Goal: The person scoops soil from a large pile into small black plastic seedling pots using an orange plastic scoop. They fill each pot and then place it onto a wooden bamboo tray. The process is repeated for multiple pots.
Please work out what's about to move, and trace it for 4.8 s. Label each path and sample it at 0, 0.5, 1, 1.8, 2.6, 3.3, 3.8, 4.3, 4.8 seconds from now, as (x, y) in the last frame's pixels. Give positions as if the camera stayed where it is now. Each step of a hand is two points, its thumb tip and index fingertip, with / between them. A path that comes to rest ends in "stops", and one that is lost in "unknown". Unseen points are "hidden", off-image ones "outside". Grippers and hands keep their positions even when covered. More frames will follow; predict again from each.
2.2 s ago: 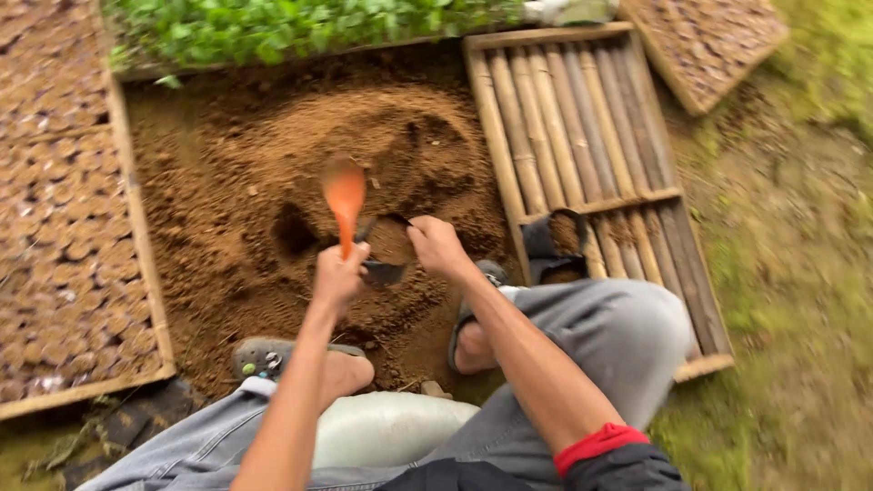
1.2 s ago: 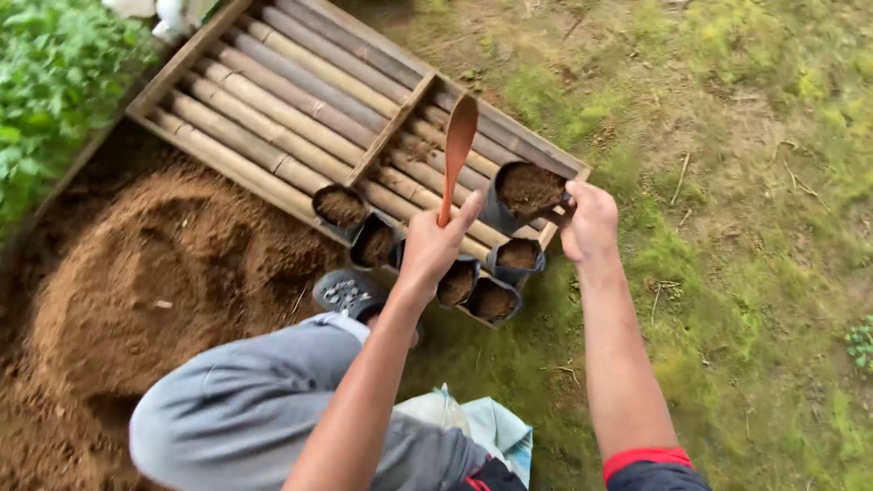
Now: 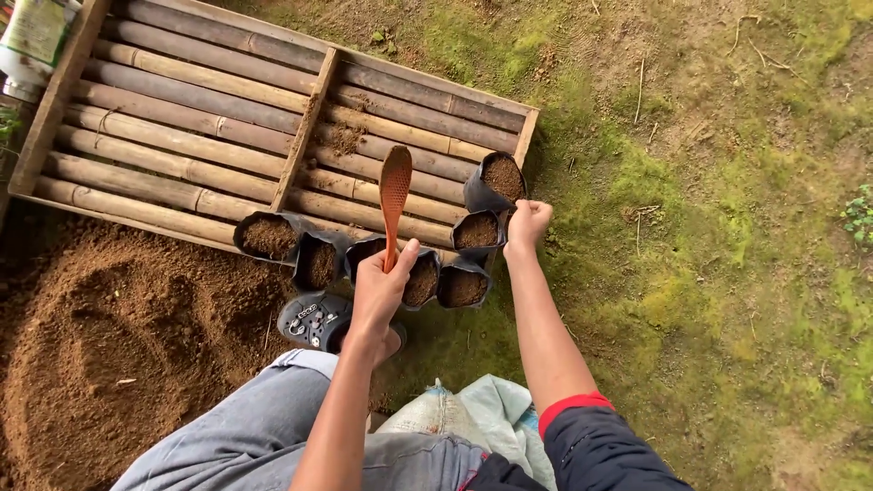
orange plastic scoop: (394, 194) (390, 205) (368, 230) outside outside outside outside outside outside
black plastic seedling pot: (495, 183) (493, 181) (192, 325) stops
left hand: (417, 243)/(406, 278) (417, 255)/(401, 293) (393, 279)/(381, 315) outside outside outside outside outside outside
right hand: (520, 203)/(528, 208) (517, 188)/(528, 189) (530, 195)/(540, 193) outside outside outside outside outside outside

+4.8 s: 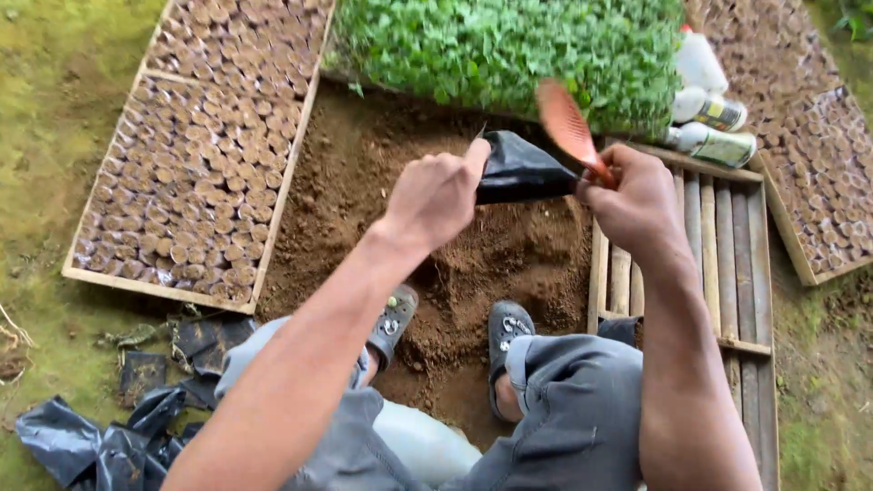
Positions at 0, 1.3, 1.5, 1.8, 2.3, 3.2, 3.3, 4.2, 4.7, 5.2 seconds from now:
orange plastic scoop: (569, 130) (544, 204) (554, 244) (510, 262) (536, 203) (547, 262) (533, 262) (520, 186) (498, 168) (543, 195)
black plastic seedling pot: (521, 169) (476, 211) (464, 201) (460, 197) (457, 199) (465, 192) (467, 192) (456, 195) (465, 203) (455, 198)
left hand: (475, 171)/(477, 173) (440, 205)/(464, 185) (421, 203)/(445, 182) (412, 199)/(436, 181) (417, 206)/(434, 184) (421, 201)/(441, 185) (421, 201)/(442, 186) (414, 204)/(434, 184) (424, 210)/(447, 181) (425, 203)/(445, 179)
right hand: (579, 188)/(578, 179) (555, 225)/(552, 231) (564, 259)/(569, 264) (514, 268)/(514, 273) (550, 205)/(547, 214) (561, 276)/(562, 277) (548, 277)/(547, 278) (543, 196)/(540, 205) (534, 180)/(530, 172) (558, 201)/(564, 203)

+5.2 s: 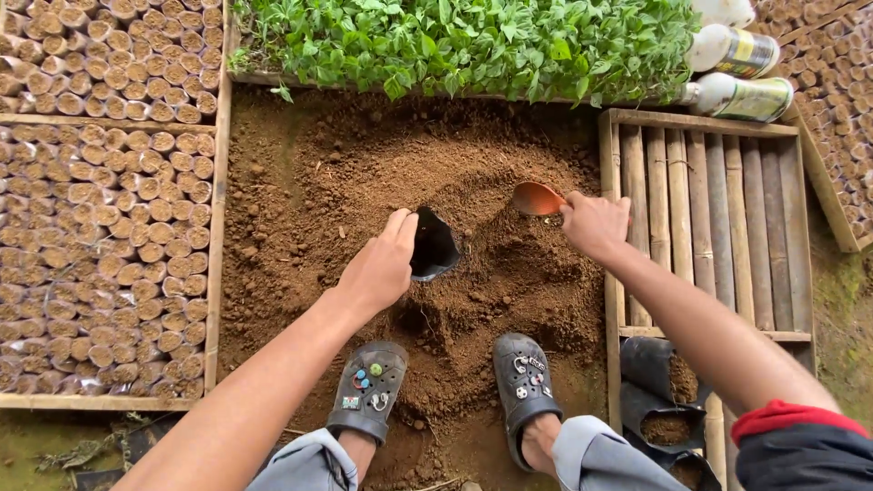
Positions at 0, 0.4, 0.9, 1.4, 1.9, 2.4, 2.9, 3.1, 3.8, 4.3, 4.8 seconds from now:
orange plastic scoop: (540, 200) (500, 230) (469, 217) (487, 180) (513, 245) (484, 211) (431, 216) (428, 201) (512, 216) (496, 227) (435, 173)
black plastic seedling pot: (432, 245) (431, 242) (426, 241) (428, 247) (431, 254) (412, 243) (415, 244) (413, 238) (418, 254) (416, 227) (400, 213)
left hand: (393, 260)/(415, 220) (394, 258)/(409, 228) (402, 266)/(399, 233) (390, 259)/(402, 228) (402, 264)/(404, 242) (380, 258)/(388, 237) (388, 247)/(396, 205) (385, 250)/(395, 213) (378, 262)/(402, 238) (379, 244)/(398, 208) (388, 238)/(380, 189)
right hand: (560, 209)/(567, 206) (517, 240)/(518, 243) (495, 224)/(491, 229) (509, 199)/(509, 203) (527, 251)/(531, 258) (498, 220)/(502, 233) (458, 220)/(472, 228) (481, 210)/(465, 205) (538, 231)/(529, 229) (520, 237)/(515, 243) (461, 185)/(462, 195)

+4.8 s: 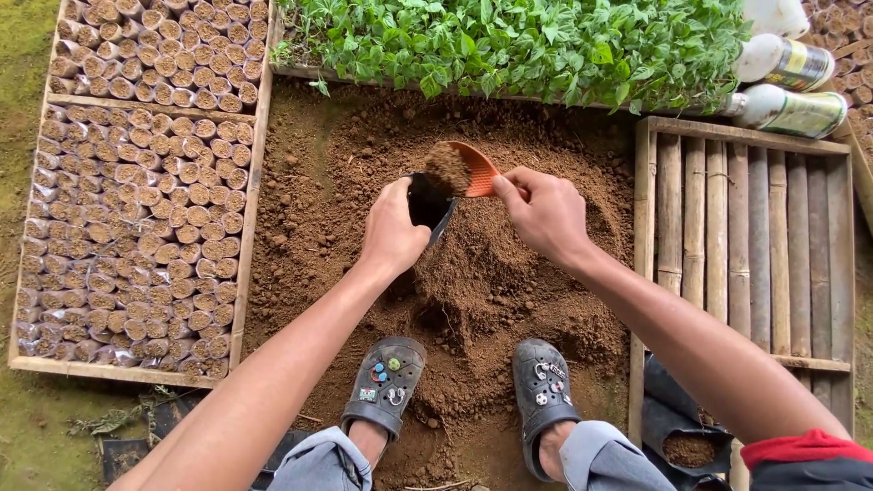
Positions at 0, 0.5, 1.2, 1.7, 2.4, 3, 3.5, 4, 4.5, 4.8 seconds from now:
orange plastic scoop: (468, 170) (535, 158) (531, 247) (501, 166) (522, 150) (550, 223) (519, 208) (445, 184) (543, 188) (534, 203)
left hand: (416, 233)/(411, 184) (413, 231)/(399, 177) (413, 224)/(415, 199) (421, 238)/(403, 186) (419, 234)/(397, 186) (426, 235)/(400, 187) (416, 238)/(410, 190) (433, 240)/(409, 195) (428, 237)/(402, 193) (426, 235)/(400, 192)
right hand: (494, 183)/(493, 194) (569, 194)/(555, 172) (546, 261)/(542, 261) (520, 182)/(516, 192) (553, 185)/(539, 165) (566, 244)/(564, 241) (536, 223)/(529, 226) (486, 202)/(472, 188) (580, 236)/(566, 202) (578, 235)/(559, 209)

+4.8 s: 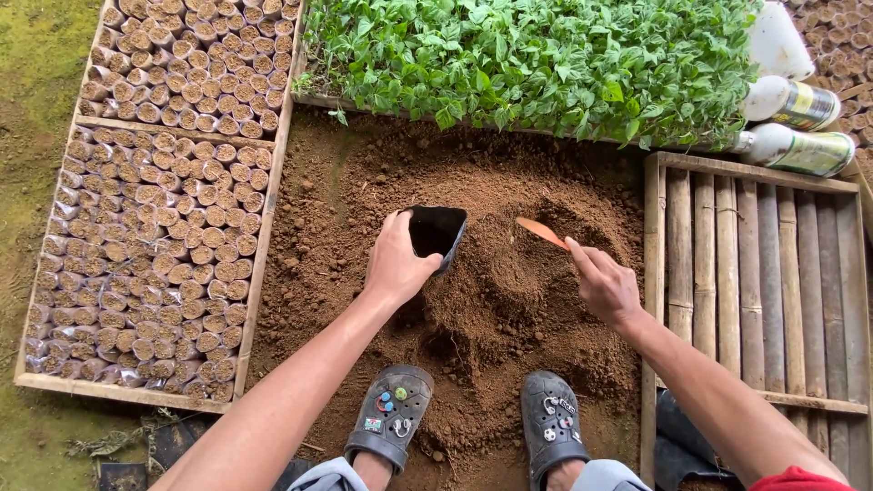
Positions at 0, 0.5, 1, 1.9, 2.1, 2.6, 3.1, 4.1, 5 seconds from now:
orange plastic scoop: (543, 232) (537, 270) (499, 199) (532, 257) (560, 252) (535, 250) (468, 199) (555, 255) (508, 228)
left hand: (438, 262)/(412, 219) (438, 258)/(413, 218) (445, 263)/(415, 227) (440, 258)/(416, 228) (439, 257)/(416, 228) (440, 259)/(412, 227) (442, 263)/(413, 229) (432, 244)/(431, 262) (433, 261)/(405, 235)
right hand: (587, 265)/(568, 239) (556, 293)/(551, 289) (522, 220)/(512, 229) (564, 294)/(547, 274) (579, 276)/(574, 271) (556, 261)/(553, 270) (501, 224)/(495, 223) (584, 275)/(574, 269) (532, 242)/(525, 248)

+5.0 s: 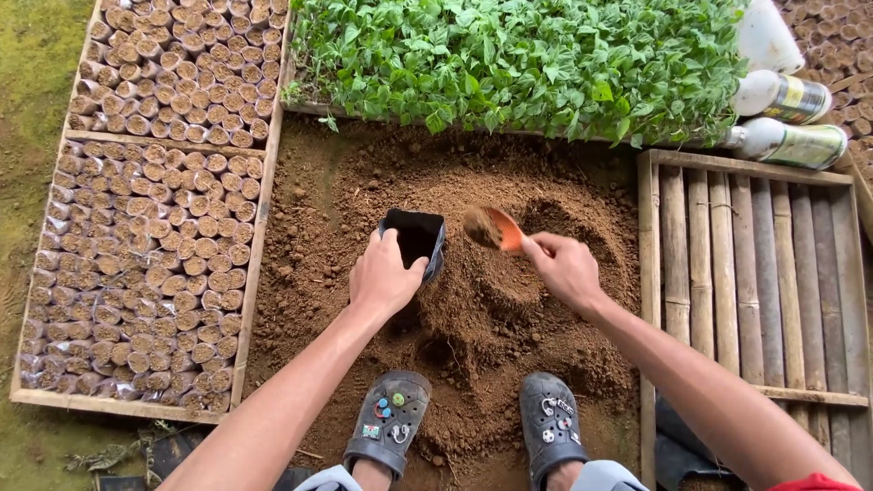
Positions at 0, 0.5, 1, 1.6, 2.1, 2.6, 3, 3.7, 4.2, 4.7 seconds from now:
orange plastic scoop: (499, 229) (443, 214) (561, 210) (541, 261) (503, 217) (468, 189) (560, 235) (519, 237) (452, 230) (493, 201)
black plastic seedling pot: (413, 243) (417, 248) (412, 243) (410, 242) (412, 242) (411, 242) (411, 242) (426, 250) (428, 253) (426, 261)
left hand: (424, 264)/(396, 239) (429, 267)/(394, 239) (425, 264)/(393, 238) (422, 263)/(393, 241) (426, 263)/(392, 237) (428, 266)/(390, 240) (409, 267)/(395, 235) (427, 273)/(410, 237) (426, 268)/(410, 246) (419, 222)/(398, 225)
right hand: (524, 243)/(518, 248) (482, 230)/(478, 227) (599, 254)/(581, 227) (565, 278)/(561, 280) (527, 233)/(524, 249) (510, 226)/(493, 206) (584, 255)/(575, 249) (537, 257)/(532, 257) (499, 243)/(493, 237) (531, 253)/(525, 235)

